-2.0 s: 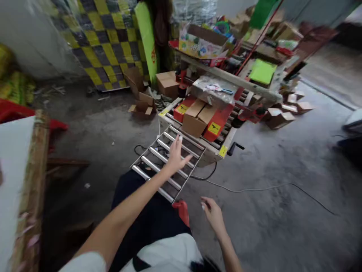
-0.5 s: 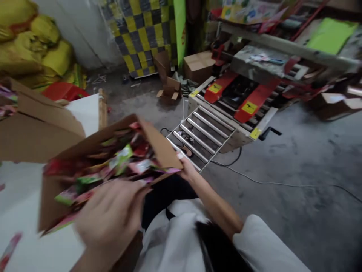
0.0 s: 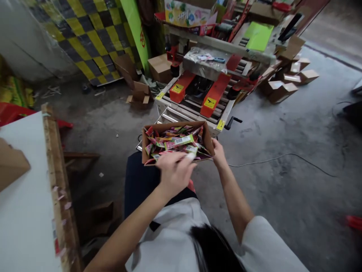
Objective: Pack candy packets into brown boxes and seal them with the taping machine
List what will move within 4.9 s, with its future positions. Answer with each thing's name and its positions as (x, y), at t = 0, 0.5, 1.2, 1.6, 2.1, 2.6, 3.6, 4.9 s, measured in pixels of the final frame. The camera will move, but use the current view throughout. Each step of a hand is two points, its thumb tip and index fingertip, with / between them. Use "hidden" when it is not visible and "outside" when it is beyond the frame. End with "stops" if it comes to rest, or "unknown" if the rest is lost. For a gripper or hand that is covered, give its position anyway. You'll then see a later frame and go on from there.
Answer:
brown cardboard candy box: (177, 144) (174, 142) (176, 140) (178, 138) (177, 142) (180, 132) (180, 104) hidden
brown cardboard candy box: (10, 162) (10, 162) (10, 162) (10, 162) (10, 162) (10, 162) (10, 162) outside
left hand: (185, 160)/(181, 153) (168, 163)/(167, 149) (164, 147)/(153, 132) (167, 149)/(151, 121) (166, 148)/(163, 140) (174, 154)/(167, 130) (185, 120)/(171, 103) outside
right hand: (209, 140)/(205, 136) (192, 163)/(186, 149) (166, 155)/(160, 143) (167, 141)/(175, 146) (172, 151)/(175, 134) (175, 141)/(178, 122) (203, 158)/(208, 149) (180, 171)/(177, 165)

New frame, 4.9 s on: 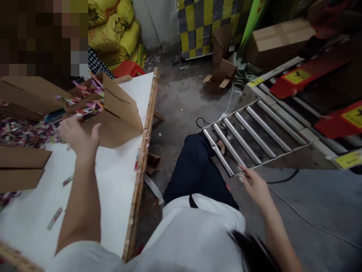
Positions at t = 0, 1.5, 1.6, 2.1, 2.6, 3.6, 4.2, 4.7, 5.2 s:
brown cardboard candy box: (107, 113) (241, 135) (229, 139) (242, 140) (246, 143) (250, 143) (250, 140) (248, 139) (246, 135)
left hand: (103, 124)/(87, 119) (236, 148)/(236, 140) (222, 140)/(212, 124) (236, 144)/(235, 138) (244, 140)/(240, 141) (250, 144)/(247, 148) (247, 164)/(264, 145) (247, 163)/(262, 142) (247, 165)/(260, 140)

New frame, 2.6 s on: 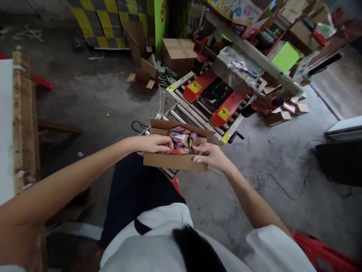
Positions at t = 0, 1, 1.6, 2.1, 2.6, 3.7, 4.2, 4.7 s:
brown cardboard candy box: (177, 146) (179, 145) (177, 143) (178, 143) (176, 144) (183, 128) (214, 92) hidden
left hand: (171, 151)/(169, 151) (177, 151)/(176, 156) (180, 168)/(187, 149) (180, 167)/(185, 147) (181, 169)/(183, 145) (181, 150)/(171, 123) (218, 112)/(209, 89) outside
right hand: (191, 161)/(189, 148) (188, 158)/(189, 147) (191, 153)/(194, 142) (184, 139)/(179, 141) (184, 135)/(188, 118) (199, 131)/(203, 120) (204, 175)/(203, 169) (187, 163)/(186, 156)

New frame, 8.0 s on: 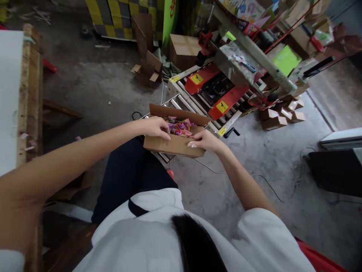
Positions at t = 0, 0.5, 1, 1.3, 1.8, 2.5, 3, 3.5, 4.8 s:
brown cardboard candy box: (176, 132) (177, 131) (176, 130) (176, 131) (175, 136) (186, 111) (210, 85) hidden hidden
left hand: (170, 141)/(167, 137) (167, 144)/(183, 138) (177, 153)/(181, 136) (176, 153)/(182, 137) (169, 156)/(179, 145) (183, 134)/(174, 108) (207, 107)/(197, 84) outside (183, 156)/(188, 153)
right hand: (187, 147)/(191, 146) (186, 141)/(182, 128) (182, 136)/(180, 134) (192, 118)/(195, 103) (182, 144)/(181, 134) (198, 118)/(205, 107) (186, 169)/(184, 165) unknown

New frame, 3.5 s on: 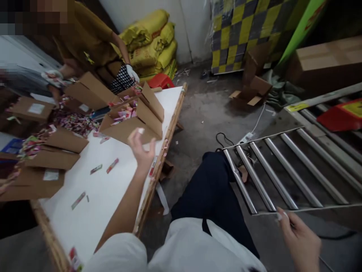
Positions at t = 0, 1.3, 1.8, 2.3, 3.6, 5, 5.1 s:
brown cardboard candy box: (130, 121) (291, 195) (328, 199) (307, 189) (296, 179) (325, 161) (353, 153)
left hand: (156, 139)/(146, 129) (314, 240)/(320, 237) (245, 182)/(233, 162) unknown

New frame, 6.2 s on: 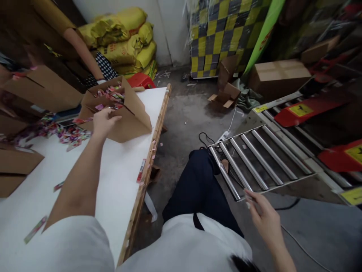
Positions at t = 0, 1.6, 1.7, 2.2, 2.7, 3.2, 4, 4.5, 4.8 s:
brown cardboard candy box: (116, 110) (282, 172) (296, 177) (277, 170) (278, 169) (273, 167) (270, 166) (275, 173) (272, 170)
right hand: (248, 200)/(244, 192) outside/(342, 184) (358, 205)/(332, 181) (291, 208)/(286, 187) (288, 180)/(291, 174) (290, 166)/(279, 160) (279, 138)/(288, 128) (266, 169)/(263, 156) (268, 165)/(263, 152)

